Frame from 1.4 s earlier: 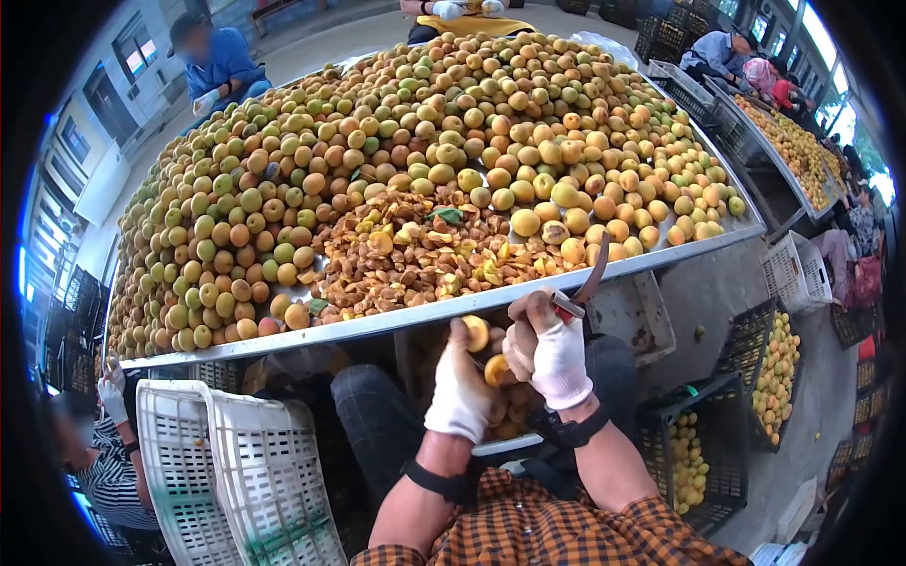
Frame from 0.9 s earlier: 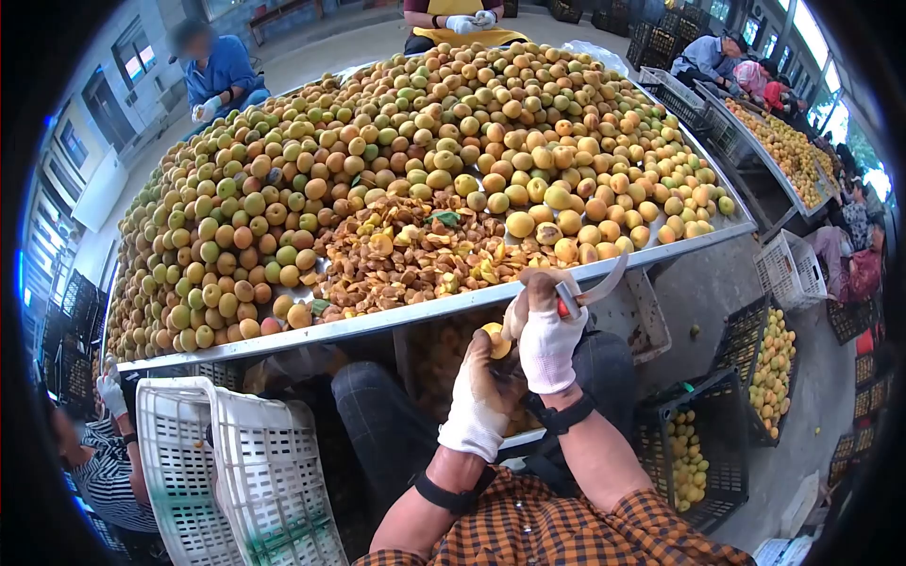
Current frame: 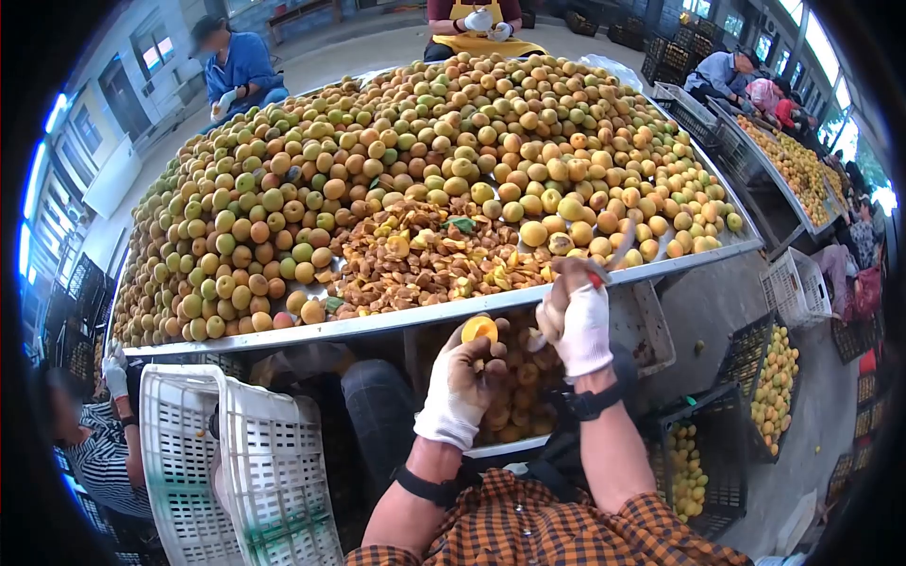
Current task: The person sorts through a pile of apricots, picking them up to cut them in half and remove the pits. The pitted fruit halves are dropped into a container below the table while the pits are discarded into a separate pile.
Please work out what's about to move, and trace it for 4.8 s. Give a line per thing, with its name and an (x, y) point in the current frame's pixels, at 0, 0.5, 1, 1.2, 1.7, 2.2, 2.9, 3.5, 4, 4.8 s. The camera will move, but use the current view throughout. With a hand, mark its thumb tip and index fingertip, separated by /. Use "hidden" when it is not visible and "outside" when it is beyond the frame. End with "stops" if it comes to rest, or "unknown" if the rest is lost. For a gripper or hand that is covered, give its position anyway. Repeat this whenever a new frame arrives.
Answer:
curved knife with red handle: (604, 270) (552, 289) (533, 337) (534, 340) (504, 333) (559, 346) (499, 354) (510, 369) (526, 380) (532, 378)
orange apricot half: (480, 333) (508, 309) (517, 350) hidden hidden hidden hidden hidden hidden hidden
yellow-orange apricot: (313, 311) (313, 311) (313, 311) (333, 312) (425, 316) (519, 372) (478, 337) (489, 346) (509, 365) (510, 353)
left hand: (486, 338)/(492, 319) (496, 320)/(496, 313) (391, 268)/(377, 246) (318, 301)/(308, 298) (440, 345)/(420, 288) (509, 358)/(512, 332) (454, 338)/(484, 323) (488, 355)/(491, 327) (511, 378)/(518, 332) (503, 368)/(522, 328)
right hand: (563, 267)/(545, 277) (517, 301)/(509, 313) (524, 353)/(525, 332) (517, 363)/(519, 342) (489, 363)/(486, 341) (528, 372)/(520, 348) (500, 374)/(507, 356) (509, 381)/(511, 365) (523, 397)/(517, 378) (532, 384)/(518, 370)

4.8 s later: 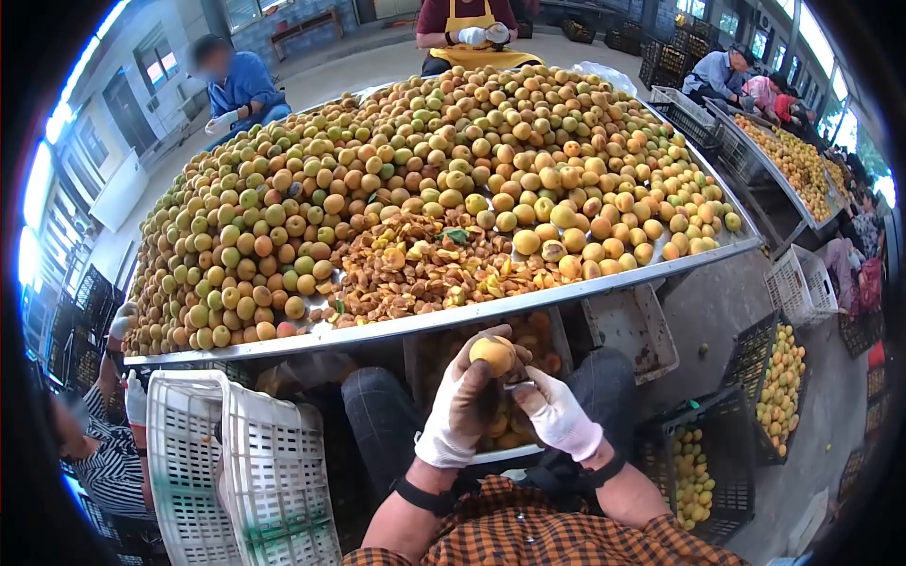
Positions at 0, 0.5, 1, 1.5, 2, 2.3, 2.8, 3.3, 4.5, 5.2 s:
curved knife with red handle: (518, 381) (534, 395) (634, 292) (596, 283) (597, 280) (602, 286) (564, 287) (586, 311) (546, 322) (560, 331)
yellow-orange apricot: (491, 355) (494, 379) (525, 374) (514, 368) (508, 364) (509, 353) (502, 338) (516, 354) (513, 329) hidden
left hand: (481, 368)/(506, 332) (507, 396)/(512, 357) (503, 355)/(535, 354) (490, 353)/(528, 353) (514, 356)/(531, 339) (502, 340)/(517, 330) (482, 325)/(508, 328) (497, 340)/(522, 336) (508, 342)/(508, 341) (399, 278)/(381, 250)
right hand: (517, 387)/(505, 373) (527, 406)/(521, 397) (652, 295)/(594, 271) (610, 281)/(565, 276) (575, 270)/(552, 280) (566, 275)/(552, 281) (534, 284)/(530, 279) (546, 287)/(540, 290) (519, 332)/(526, 331) (537, 354)/(543, 332)

